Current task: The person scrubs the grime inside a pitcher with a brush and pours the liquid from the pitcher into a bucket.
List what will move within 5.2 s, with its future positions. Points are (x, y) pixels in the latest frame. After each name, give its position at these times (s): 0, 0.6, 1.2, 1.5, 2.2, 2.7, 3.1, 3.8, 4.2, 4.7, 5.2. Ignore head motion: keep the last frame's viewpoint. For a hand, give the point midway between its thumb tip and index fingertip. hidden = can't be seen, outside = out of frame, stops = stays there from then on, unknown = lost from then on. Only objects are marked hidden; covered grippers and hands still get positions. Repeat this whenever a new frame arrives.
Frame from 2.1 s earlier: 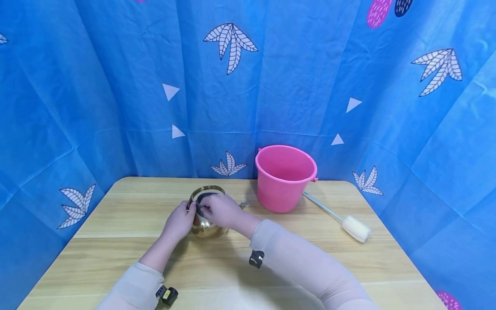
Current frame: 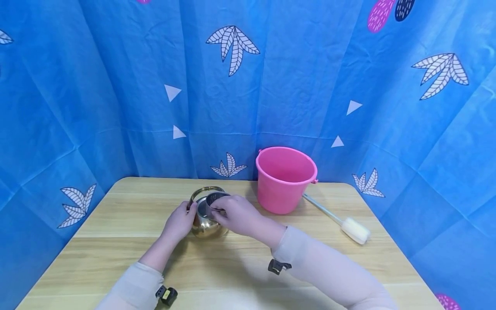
perforated metal tea strainer: (217, 205) (224, 209) (229, 211) (232, 213) (236, 217) (239, 221) (241, 225) (243, 231) (244, 234) (245, 236) (247, 238)
right hand: (207, 214) (214, 219) (220, 223) (222, 224) (226, 227) (230, 231) (232, 236) (235, 243) (237, 247) (239, 249) (241, 252)

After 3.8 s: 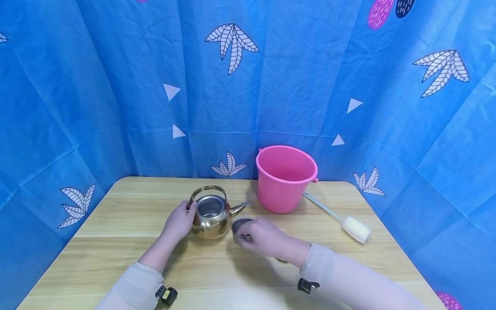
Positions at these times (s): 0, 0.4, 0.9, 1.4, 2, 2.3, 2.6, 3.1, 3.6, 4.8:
perforated metal tea strainer: (243, 231) (244, 234) (245, 236) (247, 238) (248, 239) (249, 240) (250, 242) stops
right hand: (235, 242) (237, 246) (239, 249) (242, 251) (245, 253) (245, 256) (247, 257) (248, 258) (248, 259) (245, 256)

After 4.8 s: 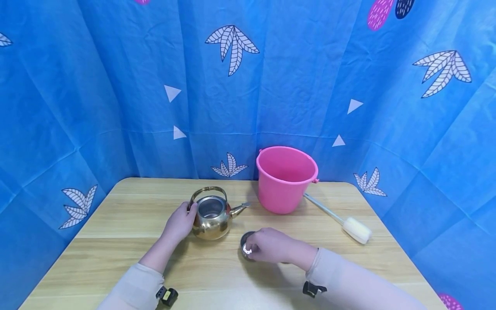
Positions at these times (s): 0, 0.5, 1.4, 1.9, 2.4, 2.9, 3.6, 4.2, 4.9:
right hand: (245, 257) (247, 253) (251, 249) (254, 248) (259, 242) (266, 238) (274, 233) (282, 223) (291, 215)

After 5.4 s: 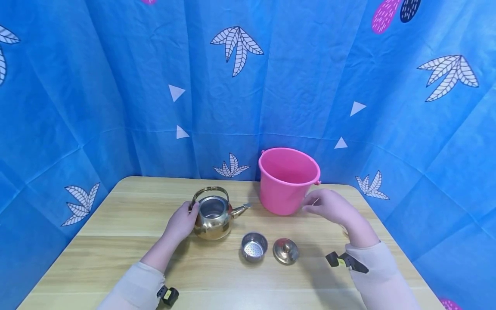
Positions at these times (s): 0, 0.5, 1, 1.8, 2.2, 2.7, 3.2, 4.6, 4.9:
right hand: (301, 209) (307, 202) (314, 197) (318, 195) (318, 194) (317, 196) (316, 198) (312, 203) (313, 205)

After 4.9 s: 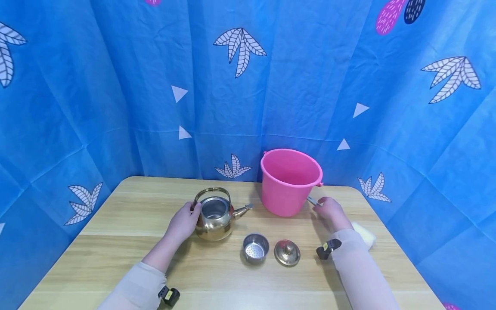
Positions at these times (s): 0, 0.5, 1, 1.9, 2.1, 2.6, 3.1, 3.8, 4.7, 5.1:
long-handled white sponge brush: (342, 224) (342, 223) (342, 224) (341, 223) (340, 223) (342, 222) (344, 218) (347, 213) (350, 208) (349, 206)
right hand: (315, 207) (314, 208) (314, 211) (315, 209) (315, 209) (316, 207) (323, 205) (330, 202) (330, 191) (330, 186)

